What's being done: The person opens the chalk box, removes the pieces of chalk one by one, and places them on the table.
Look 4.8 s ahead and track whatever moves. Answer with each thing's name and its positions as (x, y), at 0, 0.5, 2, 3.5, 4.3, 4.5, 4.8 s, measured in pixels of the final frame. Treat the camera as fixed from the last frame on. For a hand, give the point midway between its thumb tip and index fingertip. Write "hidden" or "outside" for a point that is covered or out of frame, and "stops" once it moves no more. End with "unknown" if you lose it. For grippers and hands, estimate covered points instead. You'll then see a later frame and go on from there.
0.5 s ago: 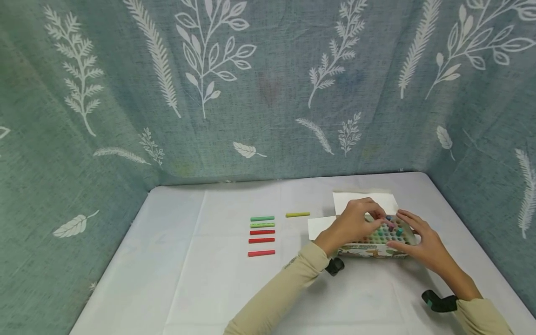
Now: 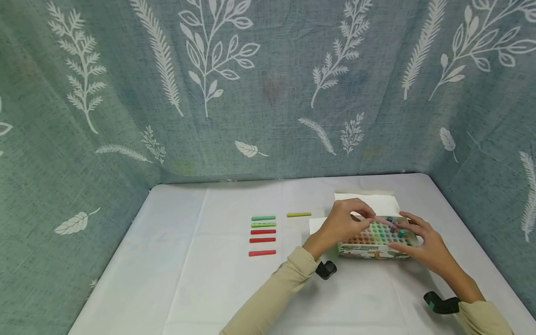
pink chalk stick: (382, 221) (358, 212) (308, 205) (299, 220) stops
left hand: (364, 219) (339, 209) (290, 205) (285, 219) (281, 220) (283, 216) (283, 206)

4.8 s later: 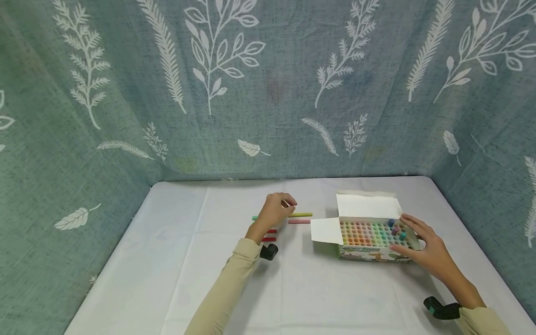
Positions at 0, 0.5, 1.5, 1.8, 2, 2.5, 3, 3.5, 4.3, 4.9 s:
purple chalk stick: (394, 232) (394, 232) (394, 232) (394, 232) (394, 232) (394, 232) (395, 231) (395, 229) (396, 217) (376, 211)
left hand: (285, 206) (300, 201) (347, 210) (359, 215) (367, 217) (379, 223) (387, 230) (388, 232) (392, 216) (365, 203)

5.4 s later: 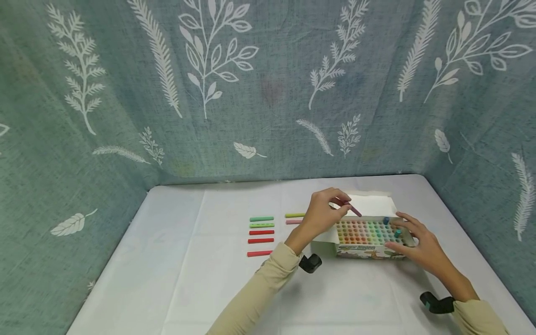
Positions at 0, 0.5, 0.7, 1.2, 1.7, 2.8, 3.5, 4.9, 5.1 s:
purple chalk stick: (353, 209) (338, 207) (332, 207) (318, 210) (304, 214) (292, 224) (296, 226) stops
left hand: (340, 204) (323, 203) (317, 204) (301, 207) (287, 212) (274, 221) (285, 226) (282, 222) (284, 218)

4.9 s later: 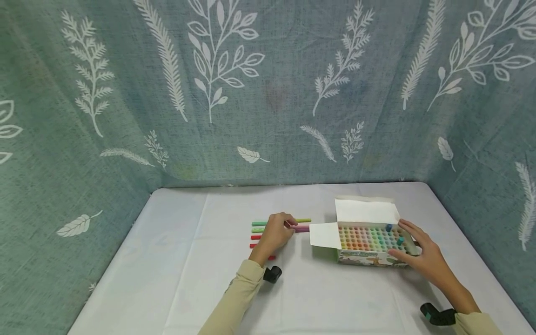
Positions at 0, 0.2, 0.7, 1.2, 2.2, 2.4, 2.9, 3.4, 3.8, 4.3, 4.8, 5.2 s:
teal chalk stick: (400, 241) (400, 241) (400, 241) (400, 241) (400, 241) (400, 240) (402, 239) (406, 228) (397, 229) (386, 228) (371, 228) (349, 228)
left hand: (285, 226) (287, 222) (298, 216) (325, 215) (390, 239) (393, 242) (393, 240) (398, 228) (386, 223) (366, 225) (347, 227) (327, 227)

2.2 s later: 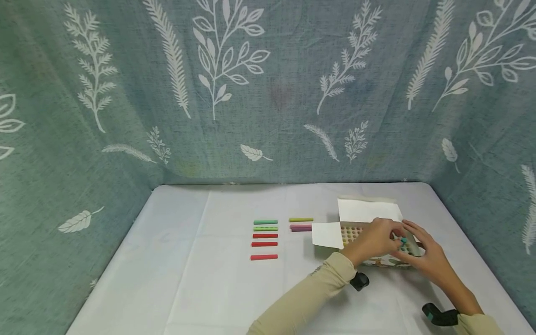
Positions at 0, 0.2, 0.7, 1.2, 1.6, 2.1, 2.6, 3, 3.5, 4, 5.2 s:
teal chalk stick: (403, 241) (403, 241) (405, 240) (410, 229) (401, 230) (390, 228) (375, 229) (353, 228) (328, 227) (312, 225) (302, 235)
left hand: (393, 239) (396, 243) (396, 240) (402, 229) (389, 224) (370, 226) (351, 227) (331, 227) (307, 227) (293, 226) (285, 233)

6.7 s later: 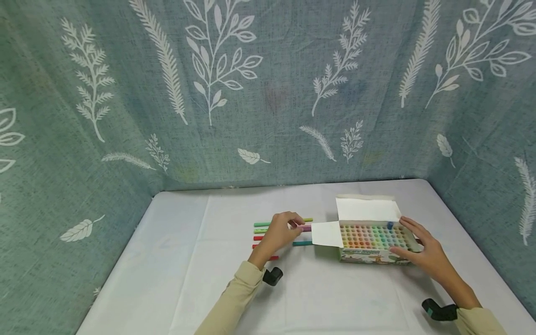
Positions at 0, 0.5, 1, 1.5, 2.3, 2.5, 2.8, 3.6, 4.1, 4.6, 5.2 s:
dark blue chalk stick: (390, 225) (390, 225) (390, 225) (390, 225) (390, 225) (397, 223) hidden hidden hidden hidden (398, 216)
left hand: (294, 226) (314, 218) (339, 213) (366, 218) (388, 223) (389, 224) (394, 232) (394, 229) (394, 225) (391, 222) (388, 214)

